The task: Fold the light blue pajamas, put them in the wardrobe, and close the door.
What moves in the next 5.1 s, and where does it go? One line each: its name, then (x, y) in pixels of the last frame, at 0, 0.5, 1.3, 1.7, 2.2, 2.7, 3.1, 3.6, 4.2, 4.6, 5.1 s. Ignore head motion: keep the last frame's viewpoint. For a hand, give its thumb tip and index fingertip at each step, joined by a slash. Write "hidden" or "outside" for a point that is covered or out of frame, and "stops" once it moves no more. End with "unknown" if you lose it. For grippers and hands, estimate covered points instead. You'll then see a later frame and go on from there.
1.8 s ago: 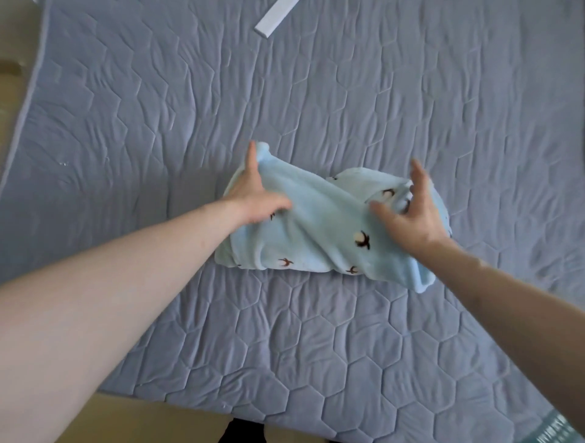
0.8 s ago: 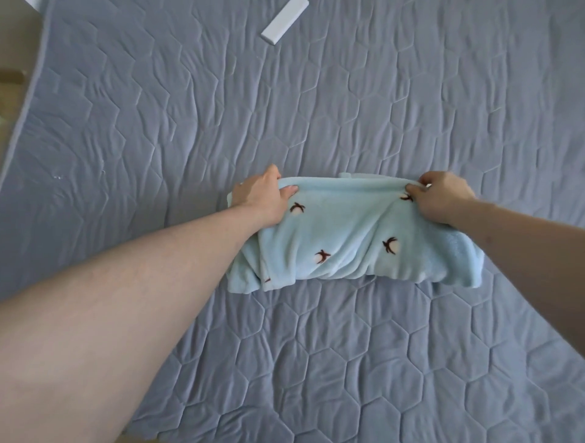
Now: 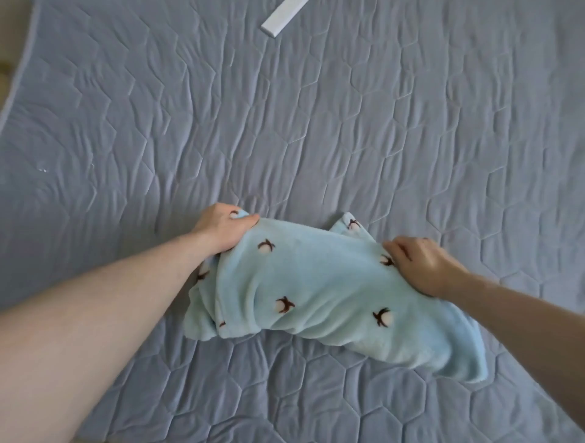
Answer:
light blue pajamas: (329, 288) (320, 313) (329, 293) (336, 289) (321, 292) (306, 366) hidden hidden hidden hidden hidden
left hand: (257, 214)/(244, 232) (286, 218)/(278, 220) (296, 209)/(282, 217) (291, 222)/(278, 232) (261, 254)/(220, 221) (232, 319)/(229, 300) unknown
right hand: (386, 242)/(397, 261) (314, 255)/(327, 272) (386, 311)/(402, 300) (437, 261)/(439, 275) (407, 271)/(415, 266) (382, 342)/(389, 349) unknown

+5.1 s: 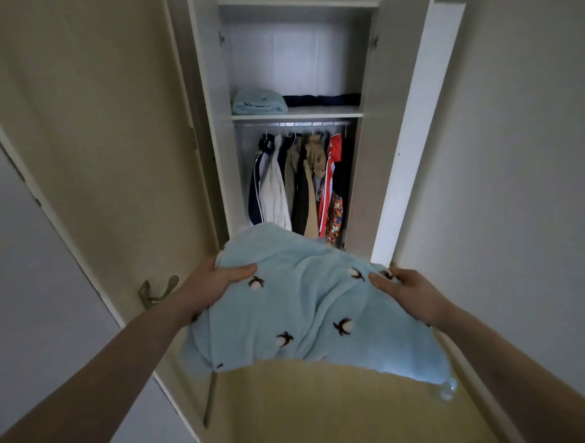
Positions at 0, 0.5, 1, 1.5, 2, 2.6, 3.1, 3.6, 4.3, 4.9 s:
light blue pajamas: (313, 306) (301, 193) (318, 140) (311, 112) (310, 99) (316, 89) (312, 97) stops
left hand: (259, 266)/(252, 256) (269, 163)/(264, 163) (293, 119)/(288, 119) (291, 96)/(287, 94) (292, 82)/(289, 81) (297, 77)/(292, 76) (296, 88)/(282, 86) (305, 96)/(301, 92) stops
right hand: (371, 273)/(372, 288) (347, 178)/(346, 188) (350, 128)/(349, 135) (338, 103)/(337, 108) (335, 87)/(338, 97) (333, 76)/(336, 82) (330, 86)/(331, 83) (325, 92)/(325, 93) (326, 97)/(326, 94) (325, 100)/(328, 91)

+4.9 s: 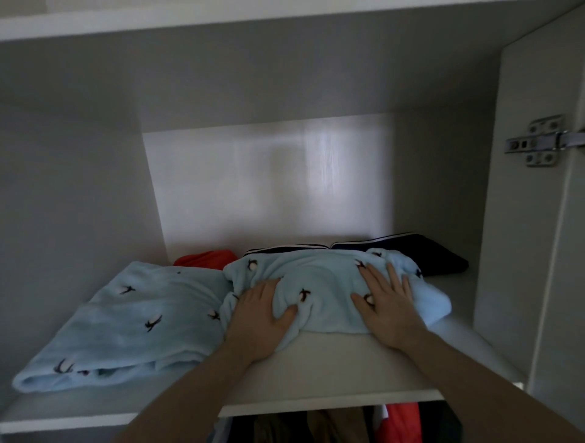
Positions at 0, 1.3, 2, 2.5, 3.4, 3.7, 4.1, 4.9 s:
white wardrobe door: hidden hidden hidden hidden outside outside (27, 432) (60, 377)
white wardrobe door: (565, 306) (565, 306) (565, 306) (565, 306) outside outside outside (411, 369)

